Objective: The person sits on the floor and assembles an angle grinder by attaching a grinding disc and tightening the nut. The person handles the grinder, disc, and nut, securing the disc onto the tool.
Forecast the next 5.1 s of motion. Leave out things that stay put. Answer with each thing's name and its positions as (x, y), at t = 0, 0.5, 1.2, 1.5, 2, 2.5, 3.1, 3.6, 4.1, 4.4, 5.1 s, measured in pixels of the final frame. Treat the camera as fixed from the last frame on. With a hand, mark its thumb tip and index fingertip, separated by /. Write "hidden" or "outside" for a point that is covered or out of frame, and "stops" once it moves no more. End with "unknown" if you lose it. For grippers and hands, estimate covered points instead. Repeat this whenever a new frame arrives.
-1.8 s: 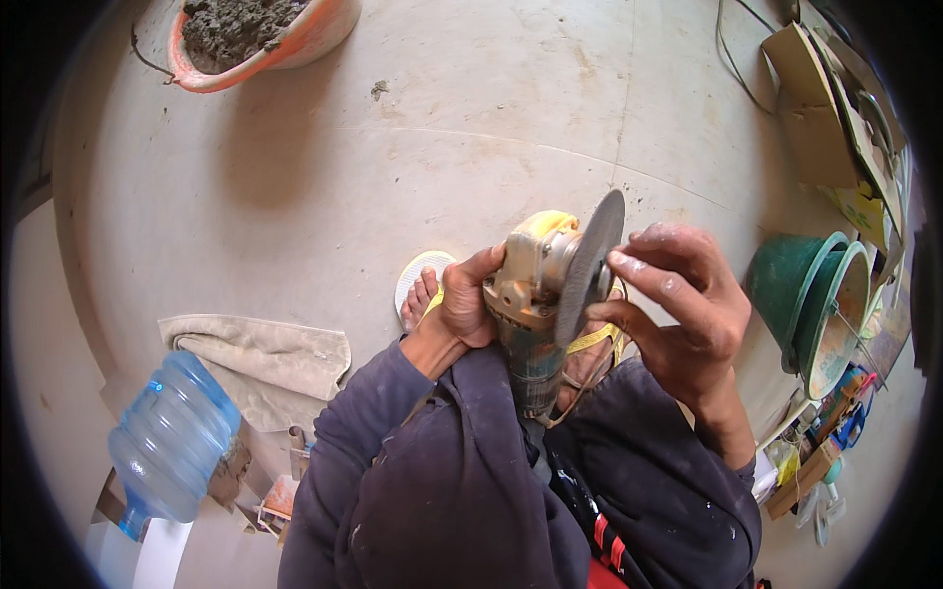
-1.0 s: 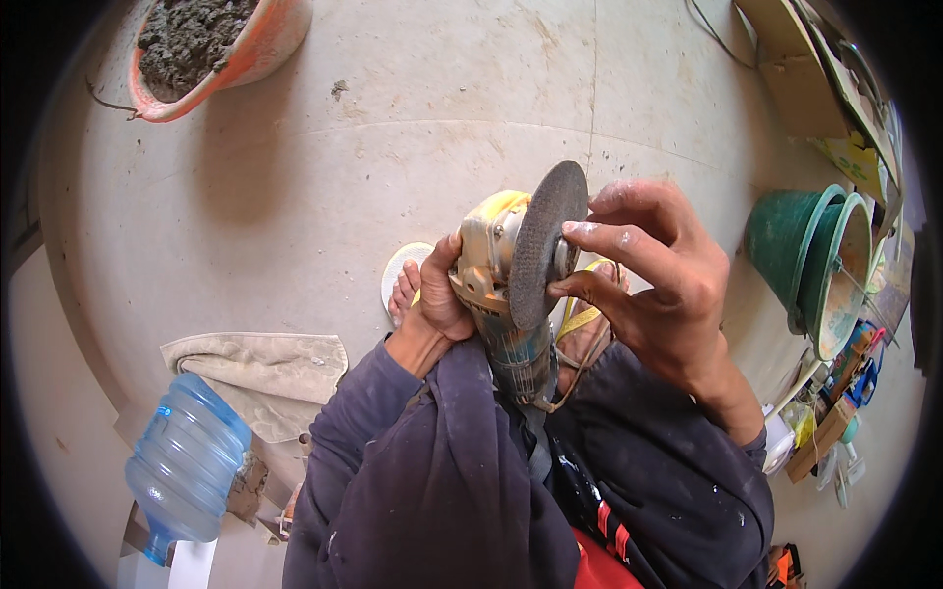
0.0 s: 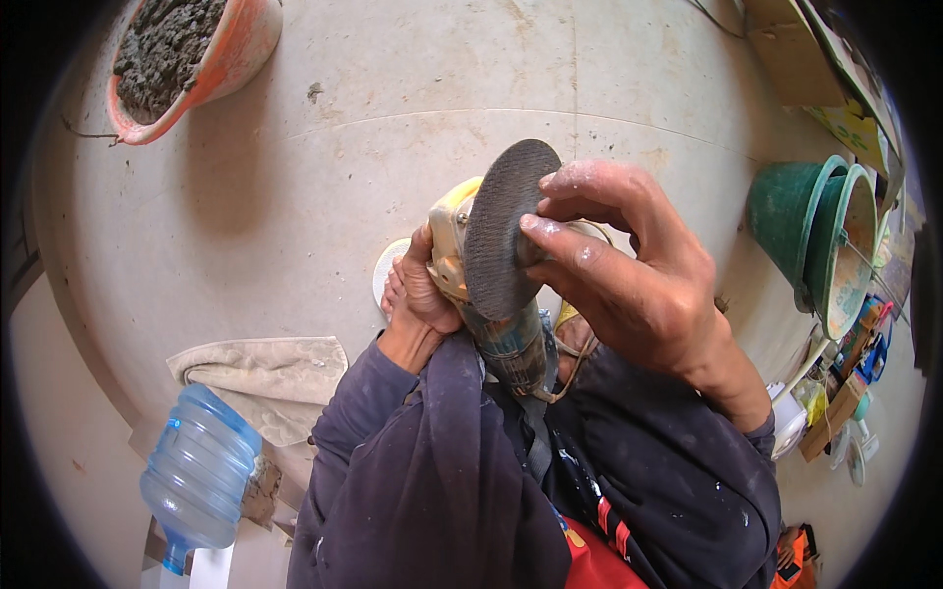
round metal lock nut: (530, 247) (531, 240) (617, 236) (557, 240) (533, 242) (534, 238) stops
right hand: (547, 267)/(537, 224) (537, 272)/(545, 214) (615, 275)/(612, 200) (548, 278)/(581, 248) (529, 272)/(539, 206) (537, 267)/(544, 206) (531, 280)/(558, 205) (546, 267)/(564, 201) (542, 270)/(555, 215) (548, 275)/(567, 208) (555, 267)/(573, 199)

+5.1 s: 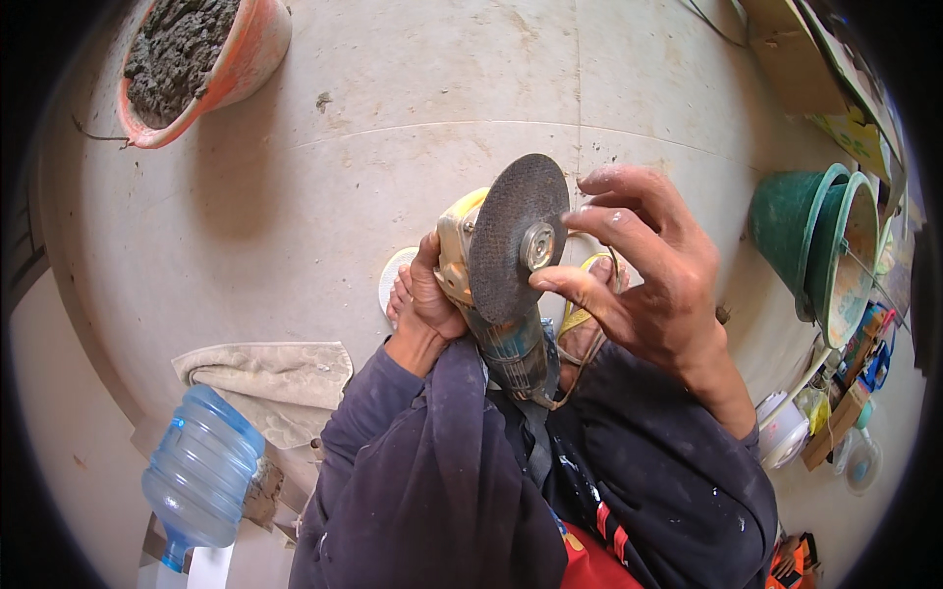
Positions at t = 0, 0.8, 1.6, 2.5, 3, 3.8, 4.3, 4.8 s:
round metal lock nut: (538, 246) (540, 247) (549, 249) (563, 233) (569, 245) (539, 247) (538, 242) (542, 249)
right hand: (556, 279)/(572, 213) (541, 288)/(548, 221) (568, 273)/(548, 246) (573, 259)/(558, 232) (555, 277)/(590, 254) (544, 270)/(543, 217) (538, 283)/(557, 218) (550, 274)/(569, 219)

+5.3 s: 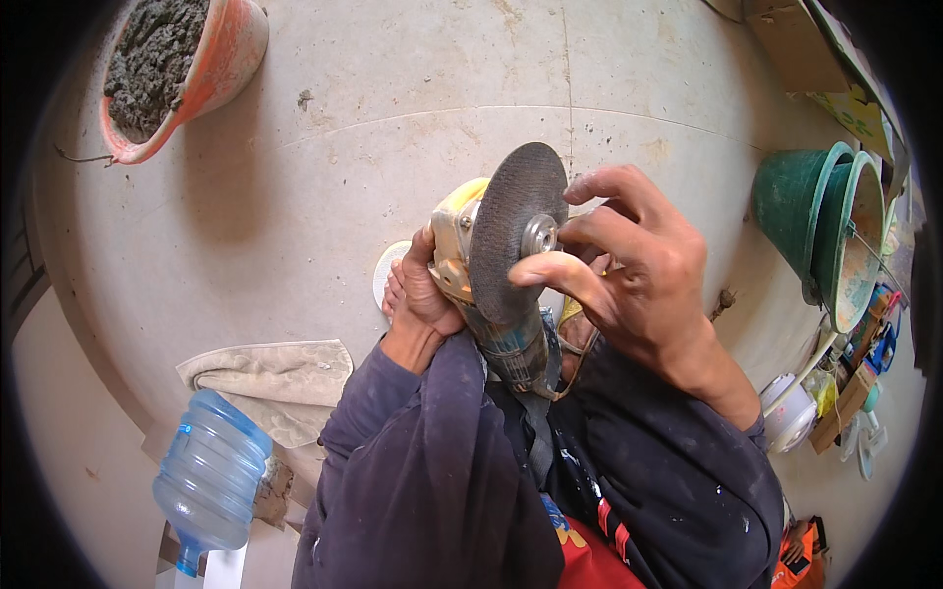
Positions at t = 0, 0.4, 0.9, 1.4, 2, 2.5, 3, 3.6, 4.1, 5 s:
angle grinder: (491, 287) (489, 291) (490, 292) (491, 289) (509, 285) (496, 290) (497, 289) (498, 287) (521, 289) (523, 287)
grinding disc: (517, 234) (505, 232) (498, 228) (502, 232) (565, 229) (542, 233) (535, 232) (527, 232) (586, 225) (605, 230)
round metal lock nut: (539, 237) (527, 239) (527, 237) (526, 237) (567, 235) (544, 238) (541, 235) (539, 233) (594, 232) hidden
left hand: (423, 222)/(489, 201) (411, 221)/(480, 205) (430, 224)/(488, 206) (428, 223)/(487, 205) (451, 219)/(515, 203) (431, 225)/(501, 202) unknown
right hand: (543, 268)/(570, 233) (550, 258)/(567, 222) (530, 278)/(558, 215) (539, 269)/(560, 208) (570, 258)/(593, 209) (542, 274)/(578, 220) (557, 260)/(574, 210) (555, 254)/(558, 206) (601, 184)/(586, 156) (590, 167)/(574, 152)

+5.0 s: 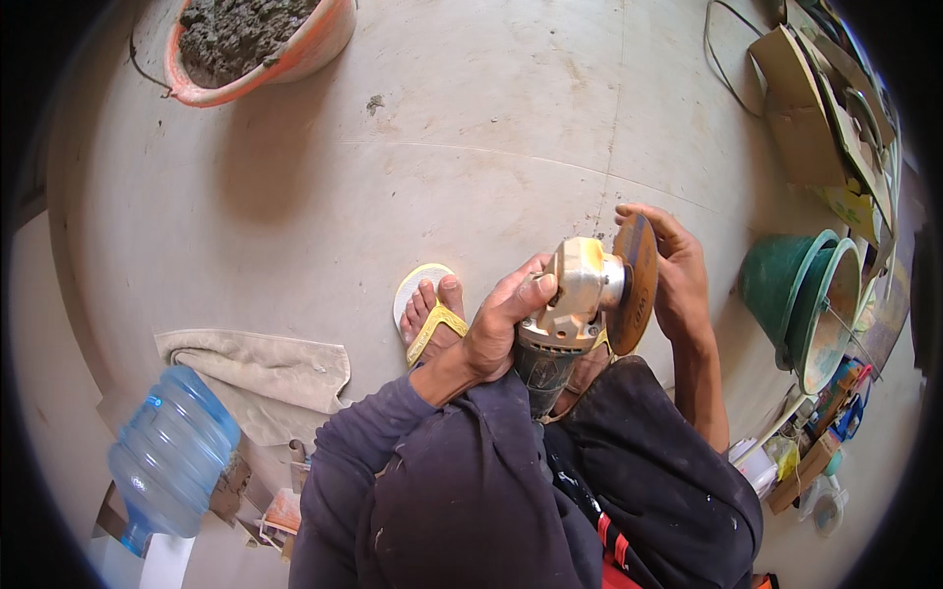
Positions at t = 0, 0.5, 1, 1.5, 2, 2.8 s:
angle grinder: (561, 321) (554, 313) (552, 315) (549, 322) (557, 330) (570, 355)
grinding disc: (634, 284) (620, 267) (618, 272) (611, 278) (621, 299) (639, 350)
left hand: (548, 271)/(579, 264) (536, 259)/(569, 245) (532, 260)/(569, 249) (527, 269)/(561, 250) (536, 296)/(582, 273) (547, 346)/(597, 295)
right hand: (628, 231)/(615, 216) (627, 283)/(624, 248) (627, 281)/(621, 253) (610, 296)/(614, 262) (618, 320)/(636, 277) (645, 383)/(682, 312)

